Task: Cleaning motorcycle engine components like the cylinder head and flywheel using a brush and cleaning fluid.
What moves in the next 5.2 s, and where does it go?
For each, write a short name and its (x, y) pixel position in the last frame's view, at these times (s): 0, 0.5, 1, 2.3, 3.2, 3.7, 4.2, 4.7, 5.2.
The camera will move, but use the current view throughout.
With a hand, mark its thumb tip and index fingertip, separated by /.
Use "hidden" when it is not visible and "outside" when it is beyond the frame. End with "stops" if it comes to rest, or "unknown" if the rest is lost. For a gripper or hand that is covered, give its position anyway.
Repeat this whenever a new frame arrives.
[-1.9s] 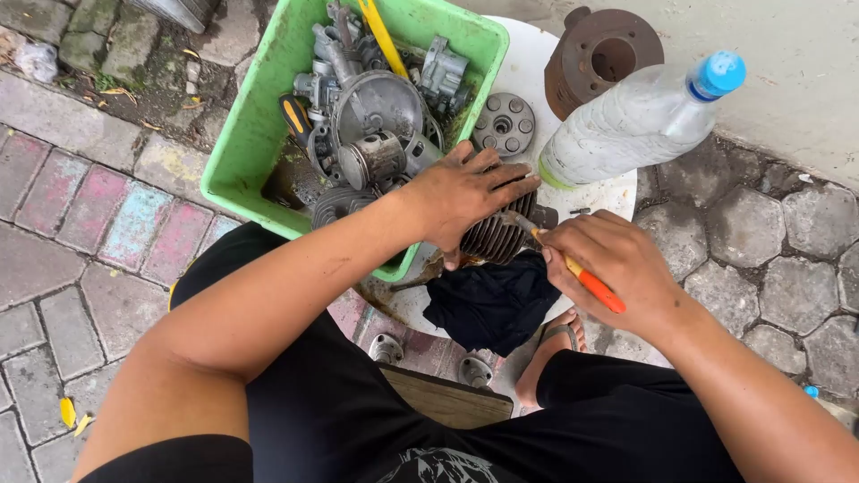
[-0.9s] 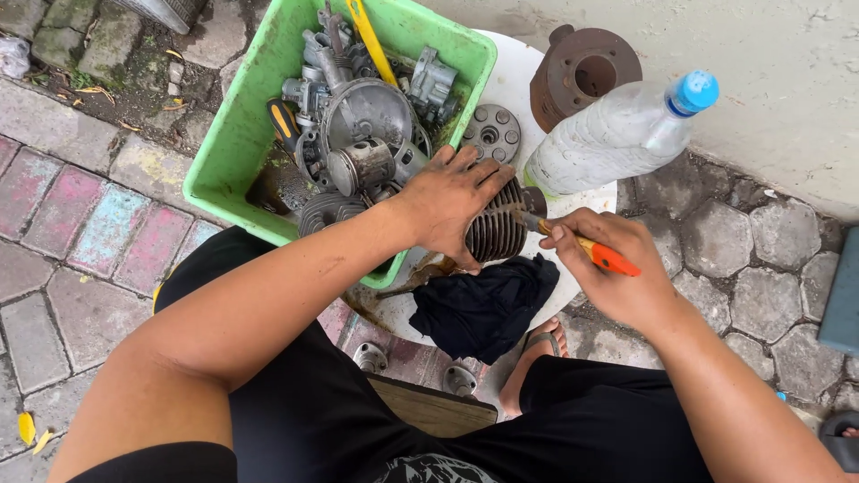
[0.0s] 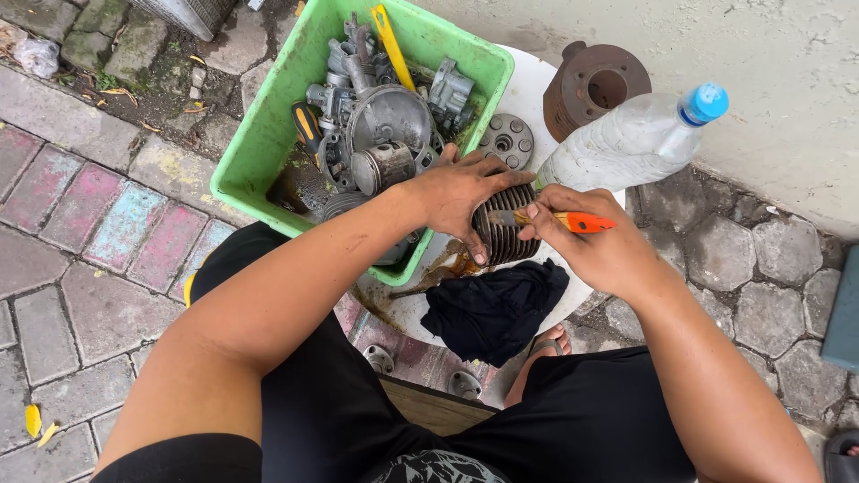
orange-handled paintbrush: (553, 220) (558, 262) (565, 261) (595, 236) (460, 110) (460, 131) (502, 133) (480, 132) (479, 122)
clear plastic bottle with blue cap: (628, 144) (628, 144) (628, 144) (628, 144) (717, 175) (687, 327) (710, 291) (702, 276) (729, 287)
left hand: (483, 269)/(528, 174) (483, 271)/(531, 176) (483, 271)/(530, 176) (539, 266)/(553, 191) (459, 160)/(447, 177) (463, 168)/(449, 181) (483, 179)/(476, 142) (469, 171)/(454, 176) (469, 164)/(457, 123)
right hand: (527, 200)/(533, 231) (531, 256)/(540, 265) (540, 244)/(540, 260) (562, 223)/(553, 219) (782, 165)/(778, 131) (595, 307)/(618, 250) (657, 277)/(632, 275) (635, 278)/(632, 267) (663, 285)/(664, 277)

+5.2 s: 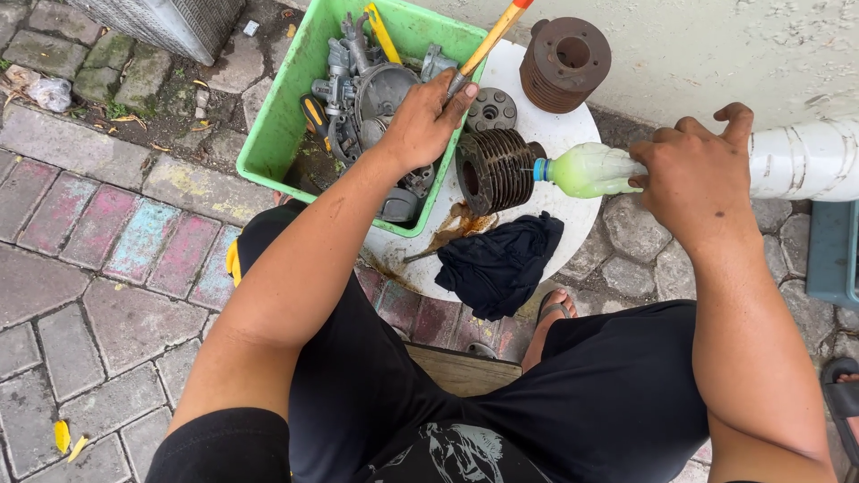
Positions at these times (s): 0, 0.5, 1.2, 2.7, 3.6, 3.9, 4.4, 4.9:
orange-handled paintbrush: (476, 59) (474, 58) (472, 56) (552, 107) (553, 178) (550, 179) (539, 187) (535, 186)
dark finned engine cylinder: (495, 170) (495, 170) (495, 170) (495, 170) (511, 155) stops
clear plastic bottle with blue cap: (698, 165) (700, 173) (724, 176) (631, 92) stops
left hand: (473, 88)/(457, 71) (474, 85)/(464, 81) (474, 85)/(457, 106) (525, 136)/(508, 151) (487, 184)/(511, 136) (472, 175)/(508, 138) (463, 168)/(508, 139) (466, 164)/(508, 139)
right hand: (647, 182)/(646, 175) (642, 192)/(632, 172) (654, 179)/(651, 168) (633, 104)/(679, 69) (540, 175)/(532, 176) (533, 181)/(530, 180) (523, 186)/(518, 189) (531, 191)/(521, 191)

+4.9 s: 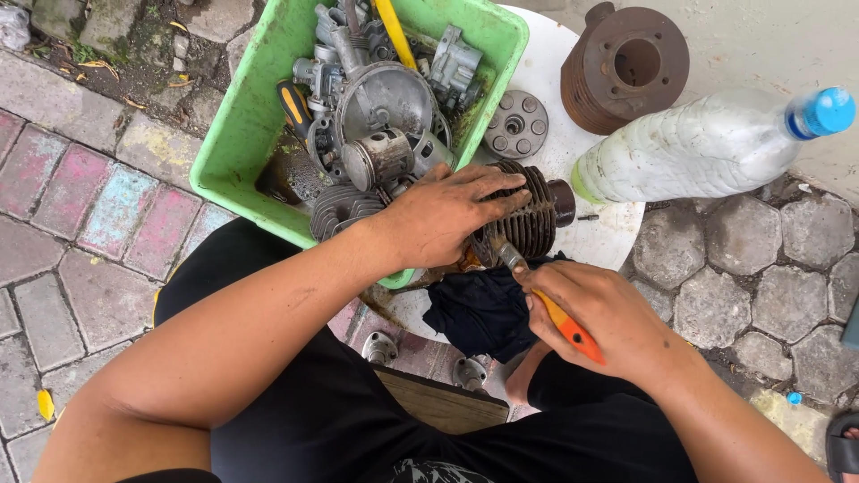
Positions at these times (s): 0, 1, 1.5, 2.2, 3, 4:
orange-handled paintbrush: (542, 295) (615, 236) (635, 227) (619, 186) (626, 206) (644, 240)
dark finned engine cylinder: (519, 212) (527, 216) (526, 220) (526, 218) (532, 223) (542, 223)
left hand: (461, 227)/(520, 203) (488, 245)/(524, 203) (491, 247)/(523, 205) (495, 251)/(527, 204) (496, 251)/(526, 209) (529, 275)/(541, 203)
right hand: (535, 302)/(522, 296) (606, 223)/(594, 234) (621, 212)/(612, 221) (600, 174)/(593, 205) (607, 203)/(602, 225) (628, 236)/(617, 256)

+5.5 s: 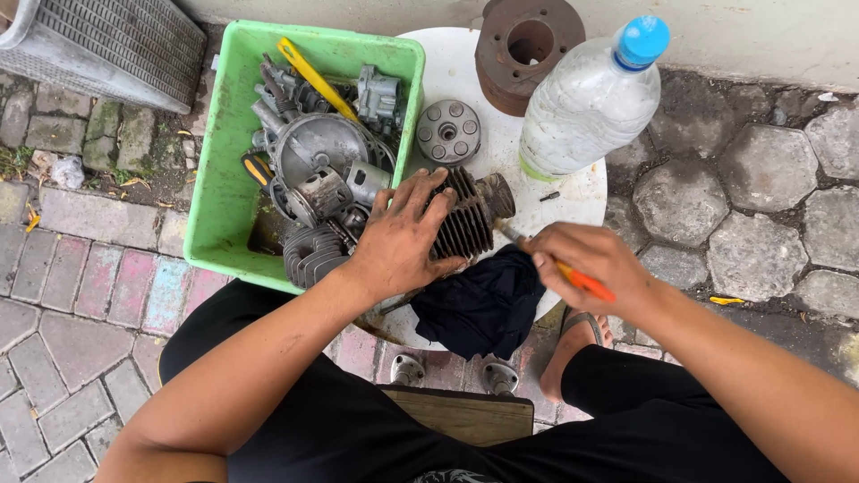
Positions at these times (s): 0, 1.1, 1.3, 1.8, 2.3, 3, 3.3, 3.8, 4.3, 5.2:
orange-handled paintbrush: (553, 262) (547, 219) (534, 238) (530, 239) (529, 254) (518, 274) (532, 299) (510, 321) (497, 323) (519, 321)
dark finned engine cylinder: (463, 215) (453, 225) (453, 223) (453, 223) (453, 224) (451, 225) (452, 226) (455, 227) (453, 228) (449, 234)
left hand: (466, 265)/(451, 196) (448, 270)/(449, 218) (448, 270)/(449, 218) (450, 270)/(445, 218) (449, 272)/(448, 221) (447, 272)/(446, 221) (447, 272)/(446, 221) (451, 273)/(447, 220) (447, 273)/(446, 220) (463, 266)/(449, 220)
right hand: (540, 260)/(533, 263) (540, 219)/(534, 229) (525, 235)/(520, 250) (517, 237)/(515, 254) (511, 254)/(509, 268) (504, 283)/(502, 275) (525, 309)/(518, 292) (503, 318)/(503, 304) (496, 332)/(494, 320) (506, 317)/(502, 313)

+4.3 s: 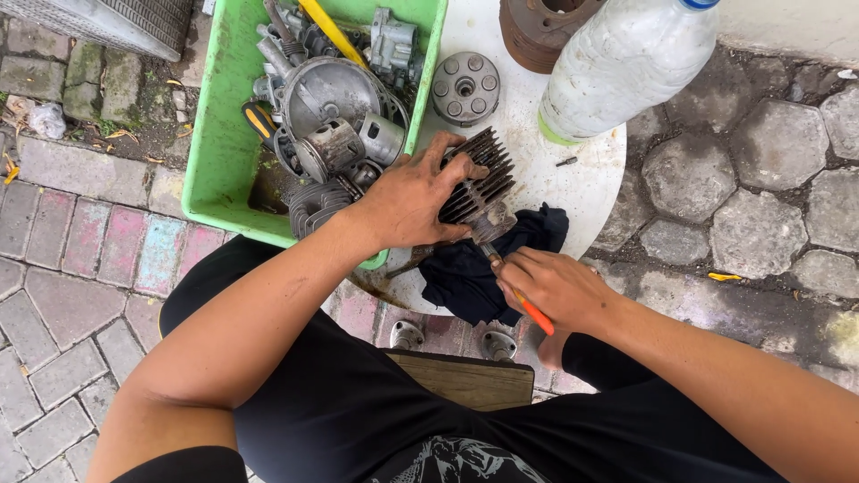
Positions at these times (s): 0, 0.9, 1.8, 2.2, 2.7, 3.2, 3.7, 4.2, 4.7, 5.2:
orange-handled paintbrush: (513, 286) (550, 279) (580, 211) (570, 176) (542, 216) (546, 257) (482, 302) (542, 253) (504, 265) (522, 264)
dark finned engine cylinder: (476, 184) (472, 190) (470, 201) (478, 181) stops
left hand: (467, 231)/(471, 175) (485, 224)/(473, 175) (424, 222)/(491, 161) (500, 217)/(448, 145) (483, 221)/(483, 142) (443, 261)/(484, 146) (437, 256)/(482, 145) stops
right hand: (511, 295)/(509, 283) (537, 274)/(532, 270) (556, 218)/(554, 219) (542, 180)/(539, 182) (525, 221)/(521, 226) (524, 252)/(526, 239) (473, 304)/(476, 296) (528, 252)/(535, 248) (494, 274)/(500, 264) (515, 263)/(515, 261)

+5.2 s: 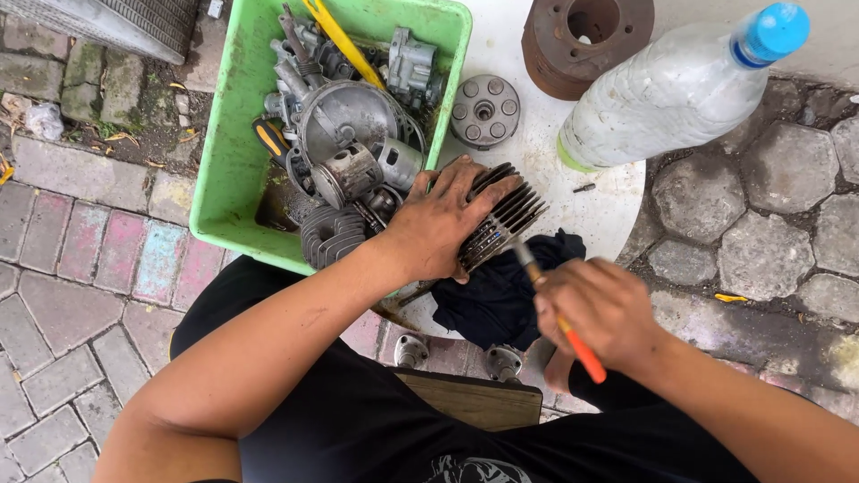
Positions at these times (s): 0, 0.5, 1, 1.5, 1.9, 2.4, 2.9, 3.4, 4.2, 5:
orange-handled paintbrush: (553, 306) (550, 304) (563, 272) (551, 286) (533, 299) (543, 290) (593, 264) (553, 287) (518, 316) (530, 307)
right hand: (546, 305)/(545, 302) (539, 309)/(541, 302) (553, 271)/(556, 268) (539, 280)/(545, 277) (517, 301)/(530, 298) (523, 290)/(521, 291) (580, 258)/(578, 261) (543, 289)/(545, 284) (505, 325)/(509, 315) (517, 307)/(521, 301)

